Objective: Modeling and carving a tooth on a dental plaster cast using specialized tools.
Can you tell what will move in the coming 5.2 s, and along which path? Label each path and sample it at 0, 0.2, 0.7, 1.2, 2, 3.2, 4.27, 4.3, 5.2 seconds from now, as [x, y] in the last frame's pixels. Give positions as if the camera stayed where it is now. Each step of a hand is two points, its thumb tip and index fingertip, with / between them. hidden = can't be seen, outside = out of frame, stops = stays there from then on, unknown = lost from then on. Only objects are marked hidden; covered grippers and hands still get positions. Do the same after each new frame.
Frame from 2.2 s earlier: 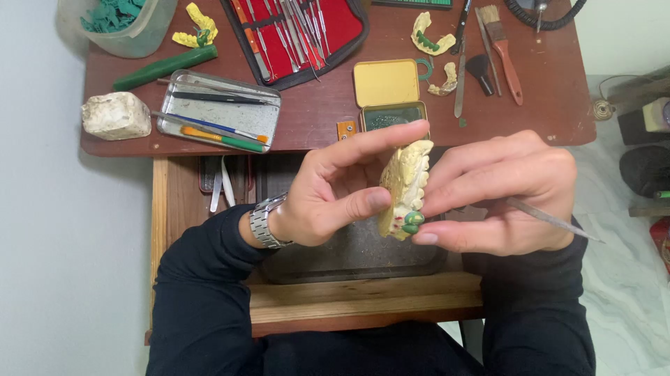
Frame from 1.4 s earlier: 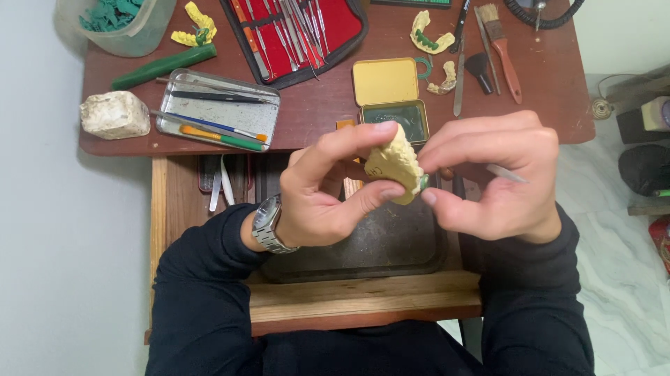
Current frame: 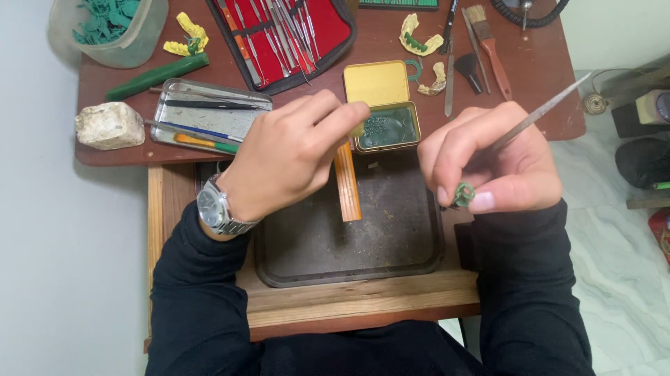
yellow plaster dental cast: [356, 127] [347, 120] [331, 107] [325, 98] [312, 105] stops
small green wax tooth piece: [463, 195] [468, 201] [476, 210] [469, 201] [376, 147] [370, 141] [373, 170] [370, 170] [366, 182]
thin pointed needle file: [527, 122] [522, 127] [519, 140] [518, 130] [498, 22] [460, 83] hidden hidden [450, 82]
left hand: [334, 135]/[364, 107] [329, 118]/[349, 96] [332, 113]/[335, 106] [318, 135]/[325, 120] [379, 155]/[375, 138] [369, 163]/[362, 141] [377, 187]/[356, 163] [376, 187]/[354, 159] [376, 196]/[352, 183]
right hand: [482, 209]/[448, 200] [488, 213]/[454, 207] [494, 216]/[464, 214] [485, 208]/[457, 204] [529, 52]/[513, 25] [460, 77]/[467, 75] [457, 79]/[473, 69] [458, 78]/[474, 69] [509, 143]/[551, 97]

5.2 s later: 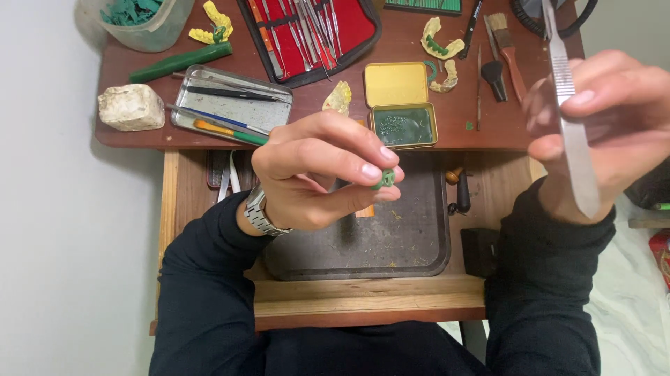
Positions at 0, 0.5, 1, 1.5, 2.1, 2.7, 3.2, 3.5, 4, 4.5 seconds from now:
small green wax tooth piece: [384, 179] [378, 180] [381, 190] [384, 195] [388, 203] [389, 203] [391, 201] [390, 204] stops
flat-handled steel scalpel: [564, 89] [563, 213] [512, 242] [502, 244] [501, 250] [502, 253] [504, 255] [504, 255] [503, 260] [506, 265]
left hand: [392, 193]/[372, 179] [387, 192]/[364, 178] [384, 205]/[367, 189] [388, 203]/[372, 197] [388, 200]/[376, 203] [387, 198]/[377, 204] [391, 198]/[380, 201] [392, 194]/[380, 203] [393, 195]/[383, 204] [395, 194]/[386, 203]
right hand: [528, 147]/[574, 103] [536, 253]/[560, 205] [470, 254]/[492, 233] [433, 245]/[461, 238] [429, 236]/[468, 234] [427, 242]/[458, 238] [430, 237]/[455, 239] [432, 234]/[465, 236] [433, 245]/[458, 239] [430, 244]/[455, 244]

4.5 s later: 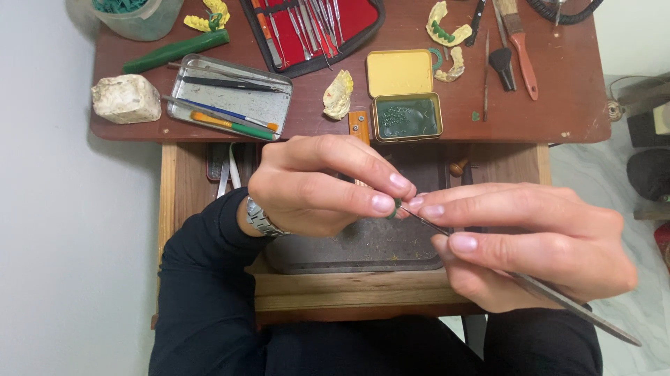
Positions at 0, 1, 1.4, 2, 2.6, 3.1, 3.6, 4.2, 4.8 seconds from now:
flat-handled steel scalpel: [514, 275] [514, 296] [514, 297] [526, 281] [523, 289] [521, 289] [521, 286] [520, 281] [524, 277]
left hand: [397, 195]/[386, 205] [395, 206]/[383, 208] [395, 210]/[385, 209] [389, 207]/[379, 211] [394, 218]/[378, 205] [395, 218]/[387, 213] [395, 215]/[388, 213] [394, 210]/[388, 215] [395, 206]/[391, 216]
right hand: [432, 246]/[459, 248] [433, 258]/[453, 269] [437, 255]/[456, 270] [444, 257]/[478, 255] [443, 260]/[476, 261] [438, 261]/[465, 258] [436, 258]/[461, 257] [437, 259]/[458, 254] [440, 254]/[469, 256]

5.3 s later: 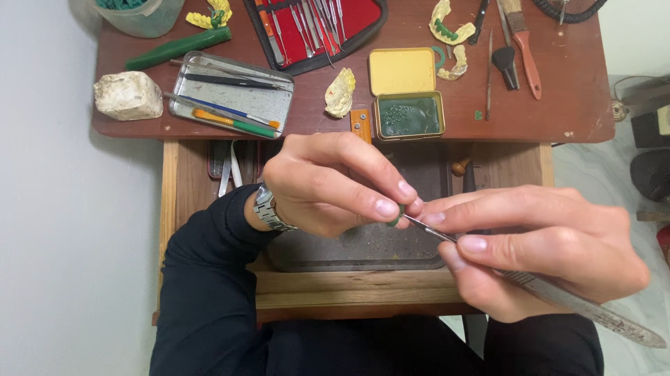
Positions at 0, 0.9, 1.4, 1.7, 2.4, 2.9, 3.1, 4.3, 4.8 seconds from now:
flat-handled steel scalpel: [526, 279] [524, 276] [521, 286] [525, 275] [517, 291] [503, 298] [504, 299] [519, 297] [520, 291]
left hand: [395, 210]/[388, 215] [388, 198]/[383, 214] [393, 203]/[385, 217] [390, 201]/[386, 217] [392, 208]/[384, 219] [392, 205]/[386, 215] [393, 206]/[386, 214] [399, 210]/[393, 215] [395, 204]/[391, 218]
right hand: [443, 247]/[471, 250] [444, 257]/[479, 250] [437, 258]/[466, 257] [438, 250]/[469, 250] [435, 263]/[459, 260] [425, 268]/[454, 268] [425, 272]/[453, 267] [429, 263]/[460, 261] [430, 259]/[463, 258]

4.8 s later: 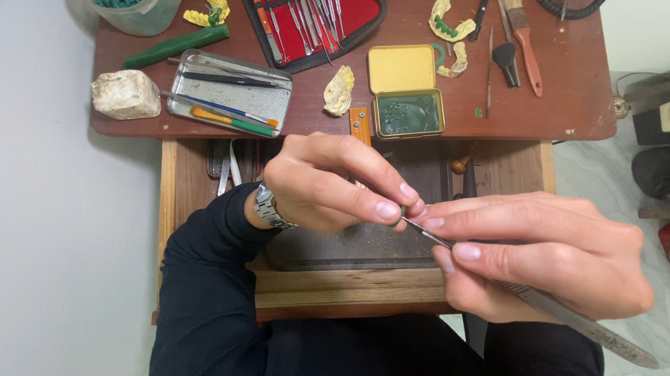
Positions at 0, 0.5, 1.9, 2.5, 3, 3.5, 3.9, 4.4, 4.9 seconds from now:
left hand: [395, 203]/[391, 217] [394, 202]/[393, 215] [392, 205]/[389, 213] [395, 214]/[391, 212] [397, 215]/[390, 211] [396, 214]/[390, 209] [395, 212]/[391, 210] [395, 209]/[390, 211] [394, 217]/[378, 211]
right hand: [430, 259]/[464, 258] [432, 259]/[465, 258] [439, 255]/[476, 253] [432, 259]/[466, 258] [436, 260]/[468, 258] [433, 265]/[468, 259] [433, 265]/[466, 258] [437, 255]/[473, 253] [442, 260]/[486, 252]

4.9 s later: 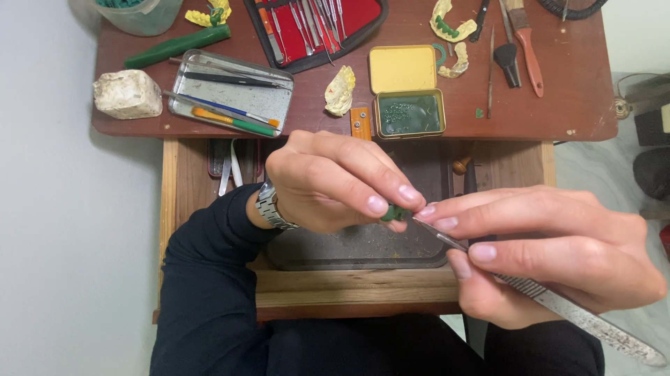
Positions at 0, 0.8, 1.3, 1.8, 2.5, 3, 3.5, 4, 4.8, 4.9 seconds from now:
flat-handled steel scalpel: [529, 287] [514, 298] [523, 287] [522, 287] [520, 287] [519, 289] [518, 287] [512, 295] [499, 303] [499, 303]
right hand: [444, 259]/[488, 251] [437, 291]/[460, 269] [447, 251]/[479, 251] [438, 251]/[473, 250] [434, 251]/[465, 254] [437, 256]/[470, 257] [434, 252]/[468, 252] [431, 256]/[457, 259] [421, 255]/[447, 266] [421, 255]/[446, 266]

